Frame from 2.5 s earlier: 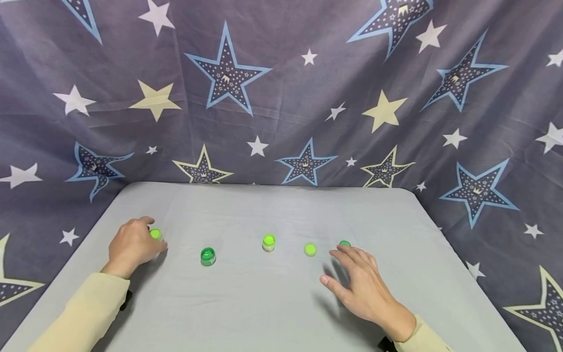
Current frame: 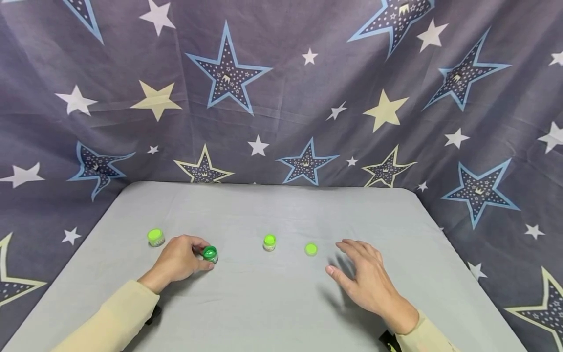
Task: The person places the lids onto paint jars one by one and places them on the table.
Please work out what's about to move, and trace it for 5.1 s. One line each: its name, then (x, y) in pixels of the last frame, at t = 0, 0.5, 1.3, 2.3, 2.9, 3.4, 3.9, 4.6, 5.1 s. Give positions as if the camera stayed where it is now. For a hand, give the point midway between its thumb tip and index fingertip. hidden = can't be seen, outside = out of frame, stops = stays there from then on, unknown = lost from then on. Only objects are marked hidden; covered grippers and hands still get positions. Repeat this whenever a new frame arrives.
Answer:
dark green paint jar: (210, 255) (219, 255) (238, 264) (253, 272) (258, 271) (259, 270) (263, 271) (269, 272) (276, 273)
dark green lid: (345, 246) (345, 246) (345, 246) (346, 246) (344, 246) (339, 247) (332, 249) (318, 256) (312, 261)
left hand: (207, 259) (217, 260) (235, 268) (251, 277) (255, 276) (256, 275) (260, 275) (265, 277) (272, 278)
right hand: (324, 255) (327, 250) (331, 242) (335, 247) (334, 247) (329, 247) (322, 249) (309, 255) (302, 260)

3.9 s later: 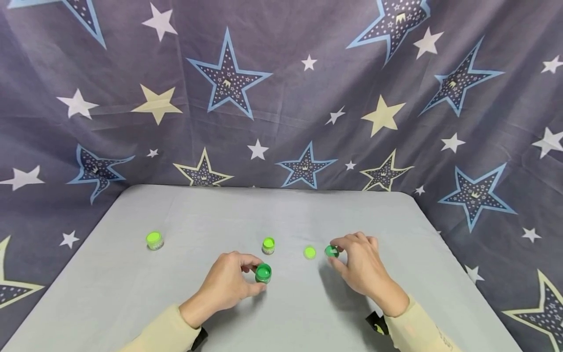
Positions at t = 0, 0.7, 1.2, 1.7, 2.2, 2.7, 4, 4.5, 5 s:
dark green paint jar: (263, 274) (268, 275) (276, 276) (283, 278) (285, 281) stops
dark green lid: (332, 251) (318, 259) (312, 263) (305, 267) (297, 272) (293, 276) stops
left hand: (260, 278) (264, 279) (272, 280) (278, 283) stops
right hand: (322, 252) (309, 258) (301, 262) (294, 267) (287, 272) (282, 276) (280, 275) (280, 280) (281, 280)

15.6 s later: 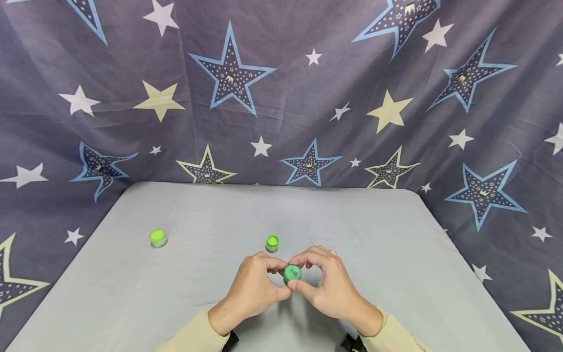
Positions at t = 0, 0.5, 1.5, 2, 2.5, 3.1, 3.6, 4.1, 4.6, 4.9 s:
dark green paint jar: (291, 278) (293, 276) (292, 275) (288, 273) (277, 266) (255, 261) (229, 245) (207, 236) (202, 238) (200, 242)
dark green lid: (293, 272) (294, 272) (292, 270) (288, 268) (277, 260) (254, 256) (228, 240) (206, 232) (201, 234) (200, 238)
left hand: (285, 279) (287, 279) (285, 277) (284, 274) (274, 268) (252, 261) (226, 245) (203, 237) (197, 239) (196, 243)
right hand: (282, 274) (283, 274) (282, 273) (284, 265) (287, 263) (294, 266) (298, 265) (301, 265) (305, 266) (307, 266)

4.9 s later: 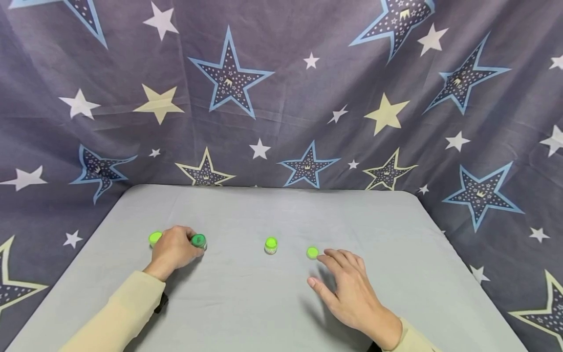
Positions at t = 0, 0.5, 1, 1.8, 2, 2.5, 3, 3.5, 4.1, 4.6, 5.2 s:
lime green paint jar: (271, 245) (271, 245) (271, 245) (271, 245) (271, 245) (271, 245) (270, 245) (270, 245) (269, 248) (269, 255) (271, 269)
left hand: (195, 245) (192, 246) (204, 235) (243, 243) (250, 242) (259, 242) (263, 245) (265, 247) (264, 251) (265, 259) (268, 274)

